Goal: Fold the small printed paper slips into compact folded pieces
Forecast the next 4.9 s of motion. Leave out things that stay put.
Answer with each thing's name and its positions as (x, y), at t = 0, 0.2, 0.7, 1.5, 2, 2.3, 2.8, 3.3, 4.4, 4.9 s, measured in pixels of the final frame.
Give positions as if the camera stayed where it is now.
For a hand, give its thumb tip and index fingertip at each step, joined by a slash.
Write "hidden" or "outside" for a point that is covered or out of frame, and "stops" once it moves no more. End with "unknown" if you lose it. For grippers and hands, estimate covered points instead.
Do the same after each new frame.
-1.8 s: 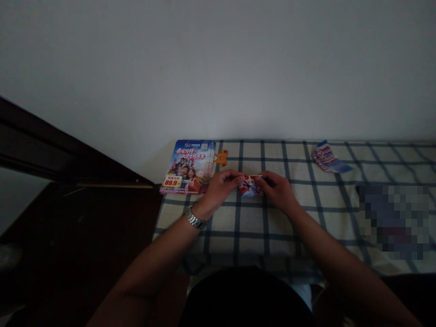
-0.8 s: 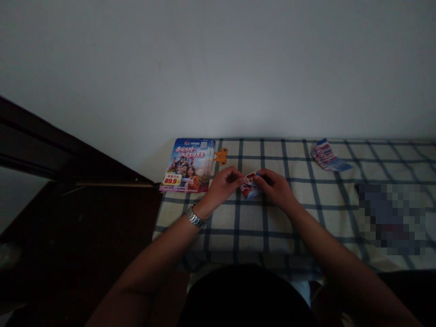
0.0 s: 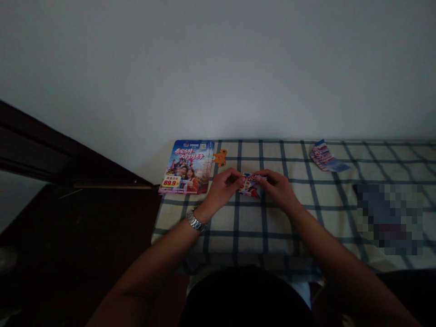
small printed paper slip: (249, 184) (249, 183) (248, 185) (251, 184) (251, 185) (252, 186) (252, 181) (253, 176) (251, 170) (247, 179)
right hand: (255, 178)/(253, 178) (256, 177)/(253, 177) (254, 178)/(251, 181) (250, 181)/(252, 186) (256, 177)/(255, 185) (256, 175)/(254, 182) (249, 184)/(250, 184) (247, 186)/(250, 185) (252, 178)/(252, 181) (250, 184)/(253, 188)

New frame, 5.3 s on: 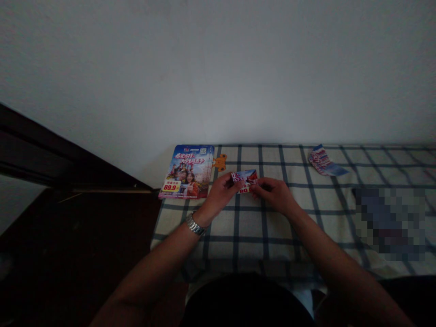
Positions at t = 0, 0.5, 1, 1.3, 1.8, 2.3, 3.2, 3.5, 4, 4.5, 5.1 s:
left hand: (245, 182)/(244, 180) (241, 180)/(240, 178) (239, 191)/(249, 187) (239, 194)/(248, 190) (240, 197)/(249, 191) (242, 188)/(243, 187) (243, 183)/(246, 181) (243, 183)/(246, 181) (245, 185)/(245, 182) (244, 183)/(245, 179) (244, 181)/(243, 180)
right hand: (252, 187)/(252, 191) (256, 184)/(254, 182) (258, 189)/(251, 186) (257, 192)/(250, 188) (256, 197)/(250, 196) (256, 189)/(253, 188) (253, 180)/(249, 174) (249, 182)/(247, 175) (250, 185)/(249, 179) (250, 186)/(251, 186) (253, 184)/(253, 185)

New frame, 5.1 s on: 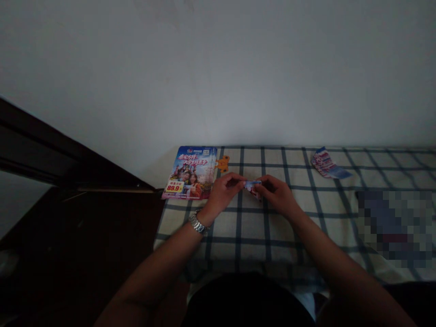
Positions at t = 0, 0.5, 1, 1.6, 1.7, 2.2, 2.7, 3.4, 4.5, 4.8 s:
left hand: (246, 183)/(245, 182) (246, 182)/(244, 179) (245, 180)/(242, 181) (248, 183)/(245, 183) (248, 182)/(244, 185) (247, 183)/(243, 183) (251, 187)/(246, 191) (252, 188)/(249, 191) (249, 184)/(248, 184) (249, 186)/(250, 176)

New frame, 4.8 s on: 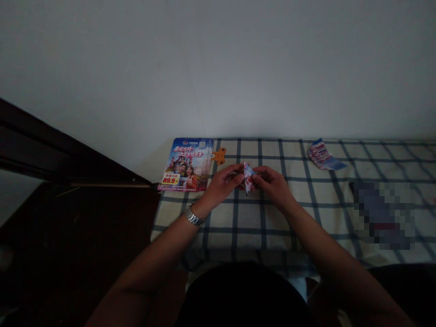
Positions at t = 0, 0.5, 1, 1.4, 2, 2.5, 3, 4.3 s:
left hand: (245, 177)/(247, 167) (246, 177)/(245, 168) (245, 177)/(245, 168) (243, 177)/(247, 170) (241, 179)/(250, 174) (244, 175)/(243, 174) (245, 175)/(246, 173) (245, 177)/(244, 179)
right hand: (252, 177)/(251, 174) (246, 184)/(247, 172) (249, 180)/(247, 172) (253, 177)/(251, 169) (251, 179)/(253, 171) (246, 185)/(248, 173) (244, 186)/(247, 186) (250, 178)/(249, 184)

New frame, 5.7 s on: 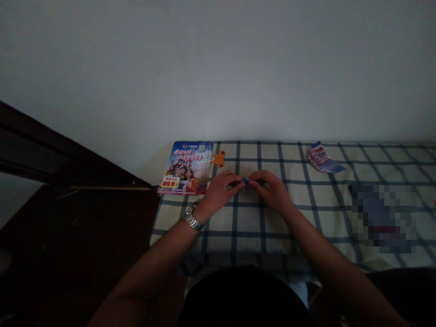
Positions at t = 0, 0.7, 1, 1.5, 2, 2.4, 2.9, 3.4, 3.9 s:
small printed paper slip: (246, 183) (247, 182) (246, 184) (246, 184) (245, 182) (245, 174) (244, 173) (246, 175) (244, 180)
left hand: (245, 184)/(245, 183) (246, 185)/(248, 184) (245, 184)/(247, 183) (245, 184)/(247, 182) (241, 178)/(240, 175) (232, 170)/(231, 170) (229, 168)/(228, 168) (234, 172)/(237, 172) (242, 179)/(237, 175)
right hand: (250, 183)/(250, 182) (250, 184)/(249, 184) (250, 183)/(251, 184) (251, 184)/(251, 185) (255, 179)/(256, 178) (261, 173)/(260, 172) (263, 170)/(264, 170) (262, 171)/(263, 172) (254, 178)/(258, 173)

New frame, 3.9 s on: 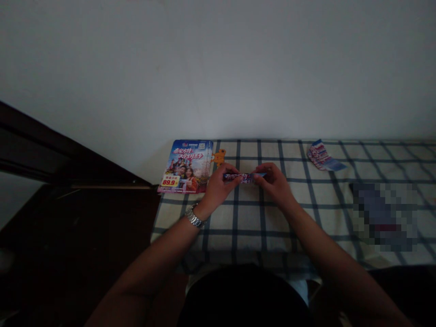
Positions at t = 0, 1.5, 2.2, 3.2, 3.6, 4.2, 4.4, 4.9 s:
left hand: (242, 177)/(238, 174) (243, 177)/(242, 180) (246, 182)/(245, 182) (244, 179)/(242, 182) (246, 182)/(246, 182) (244, 180)/(243, 181) (244, 180)/(243, 181) (240, 177)/(239, 178)
right hand: (254, 176)/(258, 171) (251, 184)/(248, 182) (250, 185)/(250, 182) (253, 181)/(253, 181) (252, 183)/(249, 182) (253, 183)/(248, 182) (253, 182)/(249, 181) (252, 181)/(253, 181)

